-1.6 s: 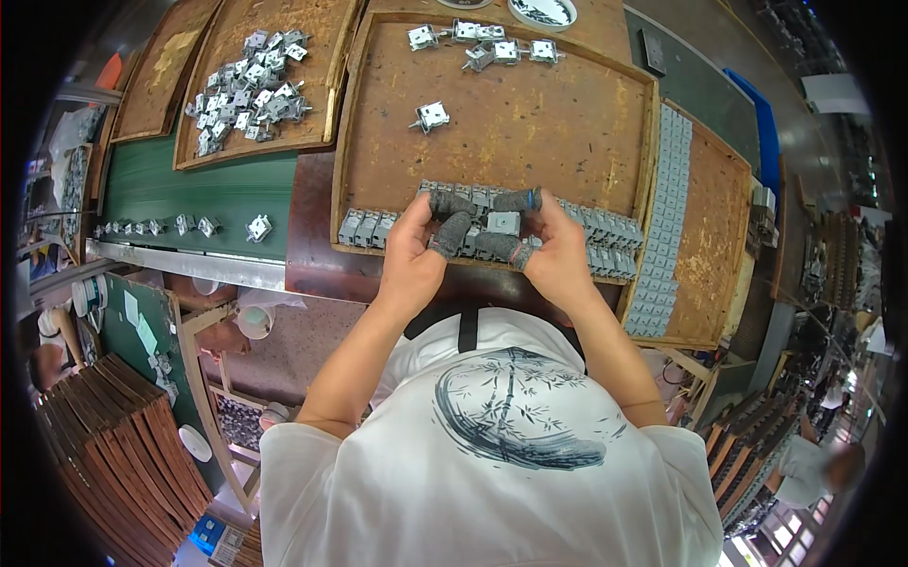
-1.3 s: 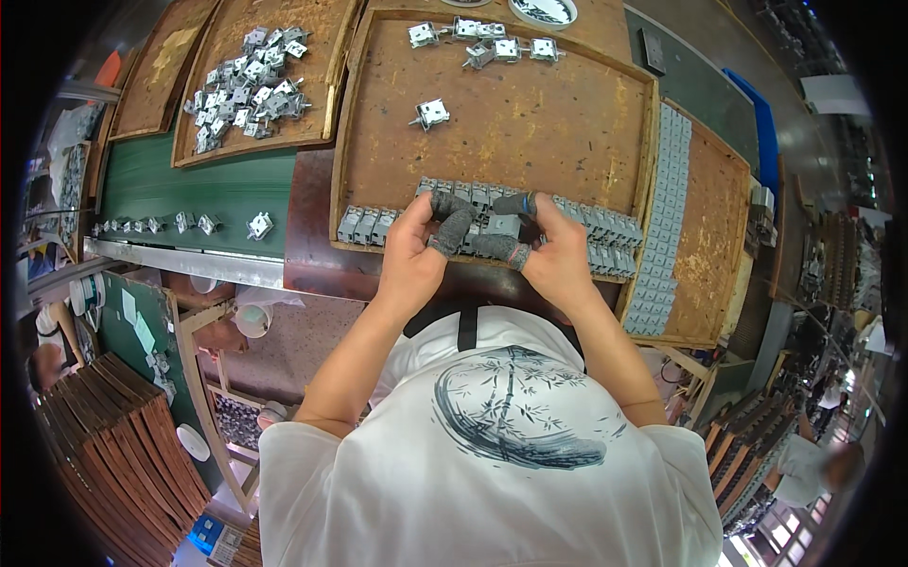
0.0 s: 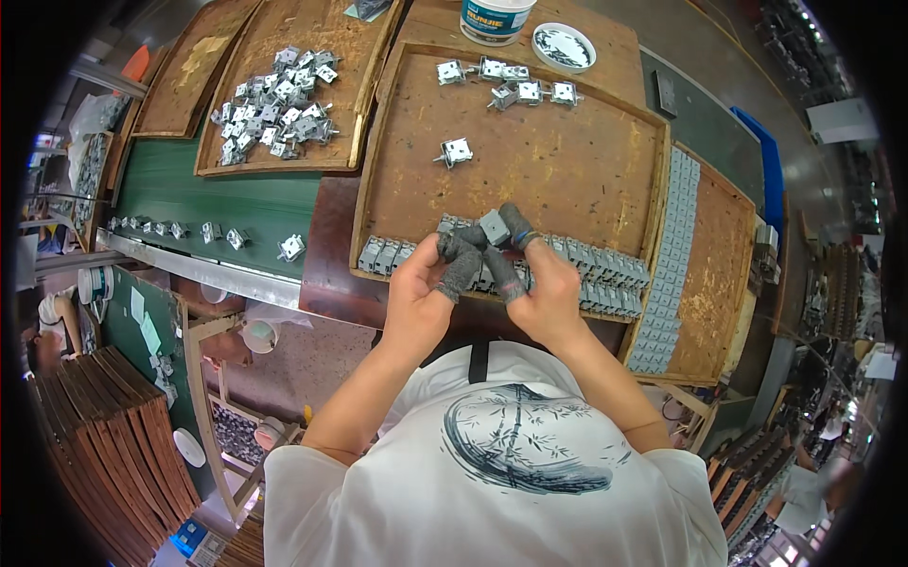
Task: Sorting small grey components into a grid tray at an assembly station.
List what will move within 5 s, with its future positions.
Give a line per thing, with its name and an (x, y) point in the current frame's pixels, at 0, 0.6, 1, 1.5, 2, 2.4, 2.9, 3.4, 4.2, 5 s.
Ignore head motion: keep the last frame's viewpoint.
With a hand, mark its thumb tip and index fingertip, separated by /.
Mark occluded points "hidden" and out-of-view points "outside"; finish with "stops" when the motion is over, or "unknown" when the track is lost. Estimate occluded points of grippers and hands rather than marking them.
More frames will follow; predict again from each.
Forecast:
grey square block: (494, 227) (493, 259) (495, 256) (495, 259) (496, 263) (495, 273) (494, 301) (480, 291) (552, 246) (509, 260)
metal latch housing: (455, 150) (455, 150) (455, 150) (455, 150) (455, 150) (455, 150) (455, 150) (455, 150) (458, 147) (476, 260)
left hand: (471, 264)/(475, 246) (469, 269)/(474, 244) (466, 263)/(470, 247) (474, 267)/(473, 251) (458, 278)/(466, 259) (467, 282)/(467, 264) (476, 299)/(476, 262) (462, 288)/(461, 250) (455, 164)/(455, 144) (474, 276)/(482, 240)
right hand: (504, 259)/(509, 222) (491, 274)/(498, 232) (499, 272)/(496, 238) (498, 277)/(498, 240) (508, 277)/(499, 241) (503, 280)/(501, 259) (484, 315)/(485, 282) (474, 307)/(472, 276) (541, 257)/(548, 229) (519, 277)/(526, 261)

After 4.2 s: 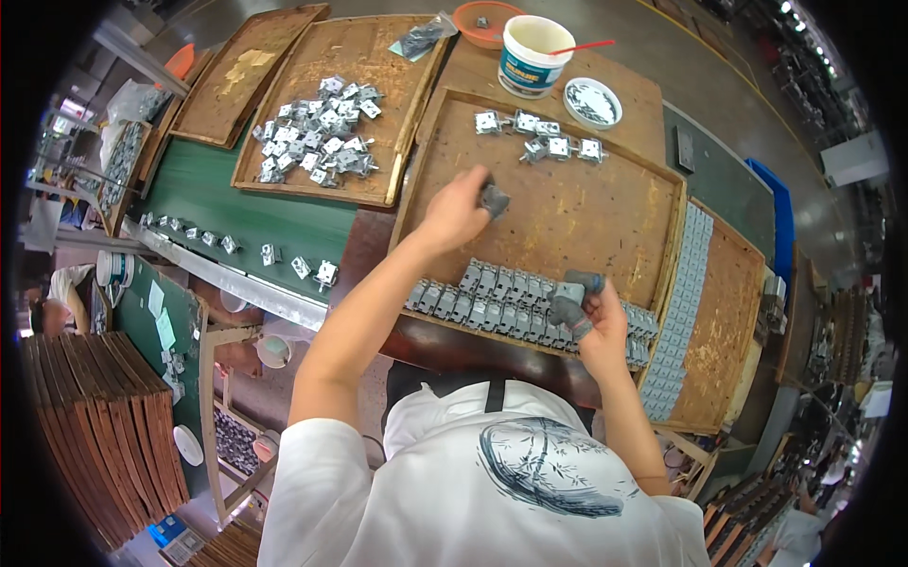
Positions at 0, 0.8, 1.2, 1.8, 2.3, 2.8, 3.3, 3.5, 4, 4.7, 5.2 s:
grey square block: (569, 293) (530, 305) (531, 292) (523, 327) hidden hidden hidden hidden hidden hidden hidden
metal latch housing: (490, 194) (501, 303) (519, 291) (520, 315) (458, 260) (459, 268) stops
metal latch housing: (488, 122) (488, 122) (488, 122) (488, 122) (488, 122) (488, 122) (488, 122) (488, 122) (488, 122) (470, 145) (516, 271)
pair of metal latch housings: (314, 271) (314, 271) (314, 271) (314, 271) (314, 271) (314, 271) (314, 264) (316, 257) (375, 108) hidden hidden
grey square block: hidden hidden hidden hidden hidden (675, 374) (709, 372) (703, 362) (684, 334) (638, 325) (586, 308)
left hand: (485, 210)/(486, 191) (497, 317)/(507, 284) (509, 322)/(521, 271) (515, 338)/(528, 289) (426, 267)/(453, 249) (387, 263)/(400, 231) (326, 273)/(301, 246) (329, 263)/(308, 238) (405, 146)/(403, 113) (465, 141)/(471, 134) (516, 287)/(521, 253)
right hand: (558, 304)/(567, 277) (537, 320)/(545, 306) (543, 314)/(543, 298) (519, 349)/(528, 324) (689, 360)/(686, 355) (677, 377)/(677, 367) (712, 364)/(715, 361) (707, 357)/(711, 348) (686, 328)/(687, 314) (633, 320)/(634, 308) (580, 321)/(589, 297)

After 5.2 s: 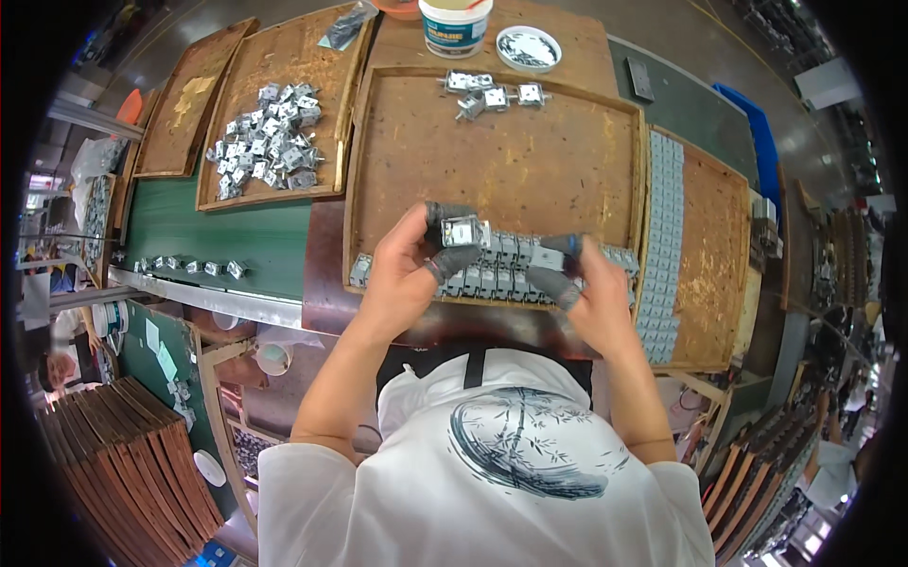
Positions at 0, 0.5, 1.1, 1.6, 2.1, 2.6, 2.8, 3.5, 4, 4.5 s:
metal latch housing: (460, 231) (502, 270) (507, 289) (514, 293) (521, 293) (518, 295) (518, 293) (511, 296) (503, 310) (508, 310)
grey square block: (548, 258) (520, 271) (517, 299) (520, 307) (527, 306) (527, 307) (524, 305) (517, 309) (513, 319) (517, 320)
left hand: (464, 248)/(463, 212) (480, 299)/(496, 258) (517, 318)/(517, 254) (527, 326)/(519, 253) (524, 323)/(530, 256) (529, 328)/(532, 260) (527, 326)/(522, 260) (521, 330)/(515, 256) (516, 343)/(504, 266) (524, 343)/(520, 282)
right hand: (543, 272)/(550, 246) (534, 288)/(539, 270) (500, 319)/(516, 286) (505, 325)/(525, 301) (509, 320)/(527, 300) (511, 322)/(527, 305) (508, 318)/(526, 303) (497, 319)/(516, 297) (501, 337)/(497, 296) (503, 333)/(511, 300)

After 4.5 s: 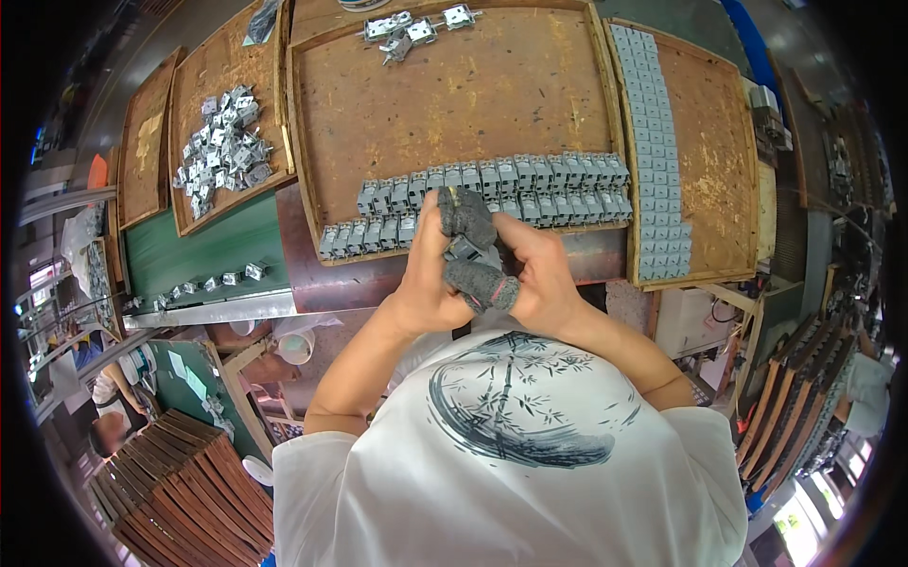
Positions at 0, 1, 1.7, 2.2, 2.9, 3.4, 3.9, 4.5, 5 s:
metal latch housing: (464, 248) (476, 204) (480, 211) (472, 247) (464, 253) (340, 190) (335, 190) (351, 202) (351, 202)
grey square block: (484, 257) (484, 217) (488, 226) (485, 240) (482, 261) hidden hidden hidden hidden
grey square block: hidden hidden hidden hidden hidden hidden (695, 230) (720, 206) (521, 185)
left hand: (500, 280)/(477, 213) (471, 238)/(459, 192) (501, 240)/(476, 182) (500, 276)/(482, 215) (491, 285)/(468, 213) (363, 206)/(334, 161) (325, 206)/(338, 174) (265, 239)/(256, 227) (269, 256)/(258, 237)
right hand: (466, 275)/(473, 236) (505, 204)/(466, 215) (510, 219)/(483, 225) (485, 263)/(480, 238) (469, 281)/(488, 259) (648, 201)/(648, 188) (694, 235)/(691, 220) (722, 206)/(723, 193) (514, 195)/(510, 165)

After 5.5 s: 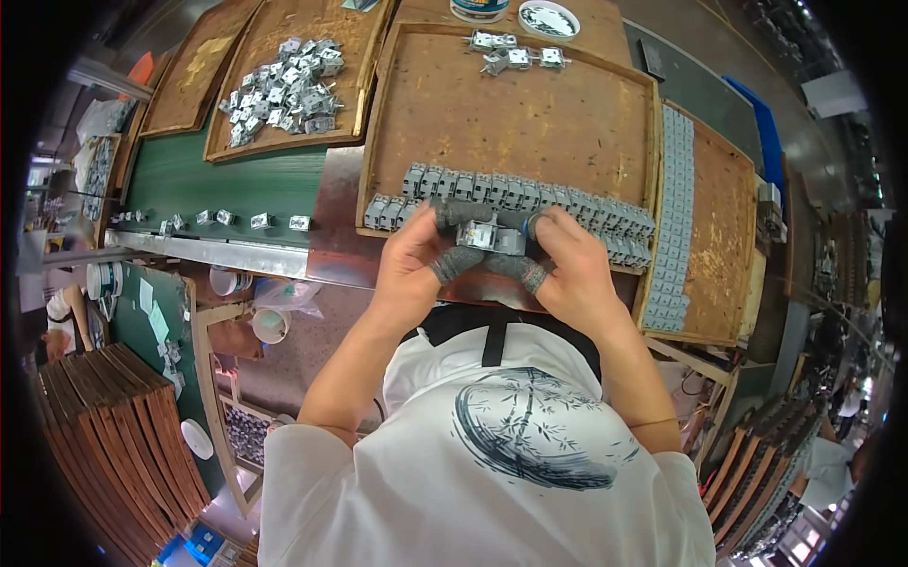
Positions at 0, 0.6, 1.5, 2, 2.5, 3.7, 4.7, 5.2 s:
metal latch housing: (478, 235) (529, 263) (384, 164) (397, 179) stops
grey square block: (511, 241) (539, 274) hidden hidden hidden hidden hidden hidden
metal latch housing: (299, 223) (299, 223) (299, 223) (294, 218) (288, 213) (518, 272) (516, 261) (518, 288)
grey square block: hidden hidden (677, 293) (693, 305) (673, 246) (527, 282) (530, 267) (526, 297)
left hand: (479, 253)/(482, 216) (532, 290)/(543, 226) (347, 171)/(377, 152) (306, 187)/(304, 171) (297, 214)/(291, 195) (523, 297)/(527, 237) (502, 288)/(523, 244) (528, 312)/(536, 253)
right hand: (515, 257)/(527, 238) (522, 278)/(537, 249) (682, 293)/(683, 289) (694, 303)/(696, 298) (675, 243)/(677, 227) (514, 287)/(533, 258) (532, 286)/(539, 266) (501, 315)/(516, 292)

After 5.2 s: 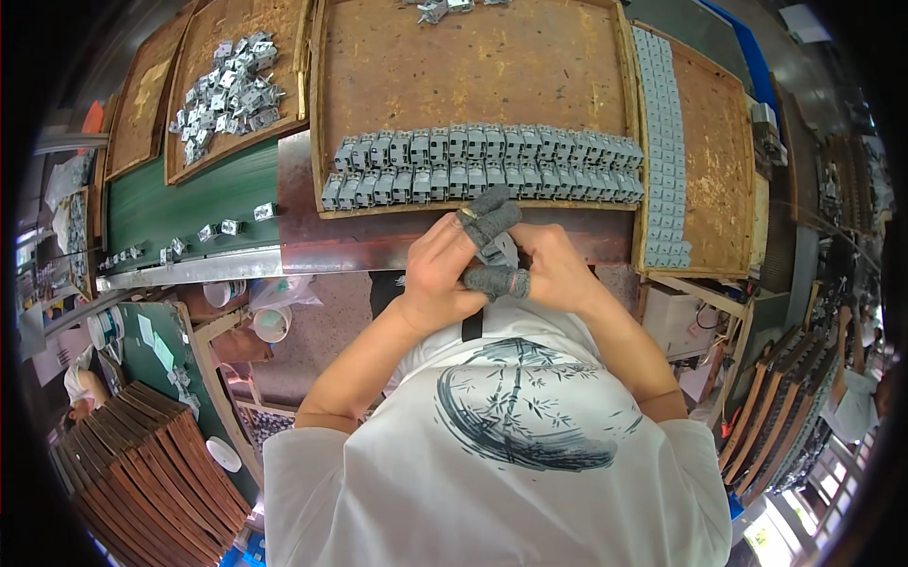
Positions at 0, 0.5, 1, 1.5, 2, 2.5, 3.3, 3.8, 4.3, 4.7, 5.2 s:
metal latch housing: (492, 248) (312, 150) (313, 153) (331, 157) stops
metal latch housing: (264, 211) (264, 211) (264, 211) (272, 196) (281, 182) (542, 215) (588, 229) (626, 130) (609, 119) (631, 124) (631, 124)
grey square block: hidden hidden (676, 242) (709, 246) (659, 197) (567, 220) (584, 240) hidden hidden hidden hidden
grey square block: hidden hidden hidden hidden hidden (694, 261) (694, 261) (686, 261) (680, 261) (700, 267) (687, 208)
metal latch housing: (230, 227) (230, 227) (230, 227) (230, 227) (230, 227) (230, 227) (230, 227) (230, 227) (230, 227) (230, 227) (257, 205)
left hand: (510, 272)/(506, 207) (315, 164)/(313, 128) (288, 172)/(321, 150) (262, 210)/(254, 199) (291, 180)/(289, 158) (524, 233)/(527, 187) (569, 256)/(600, 192) (609, 147)/(619, 110) (599, 124)/(597, 102) (436, 127)/(432, 102) (270, 207)/(265, 194)
right hand: (479, 281)/(495, 251) (658, 203)/(648, 200) (684, 247)/(690, 240) (703, 247)/(707, 236) (652, 194)/(656, 171) (562, 235)/(581, 206) (564, 254)/(578, 224) (682, 251)/(693, 245) (672, 271)/(682, 261) (696, 266)/(707, 254) (684, 206)/(685, 188)

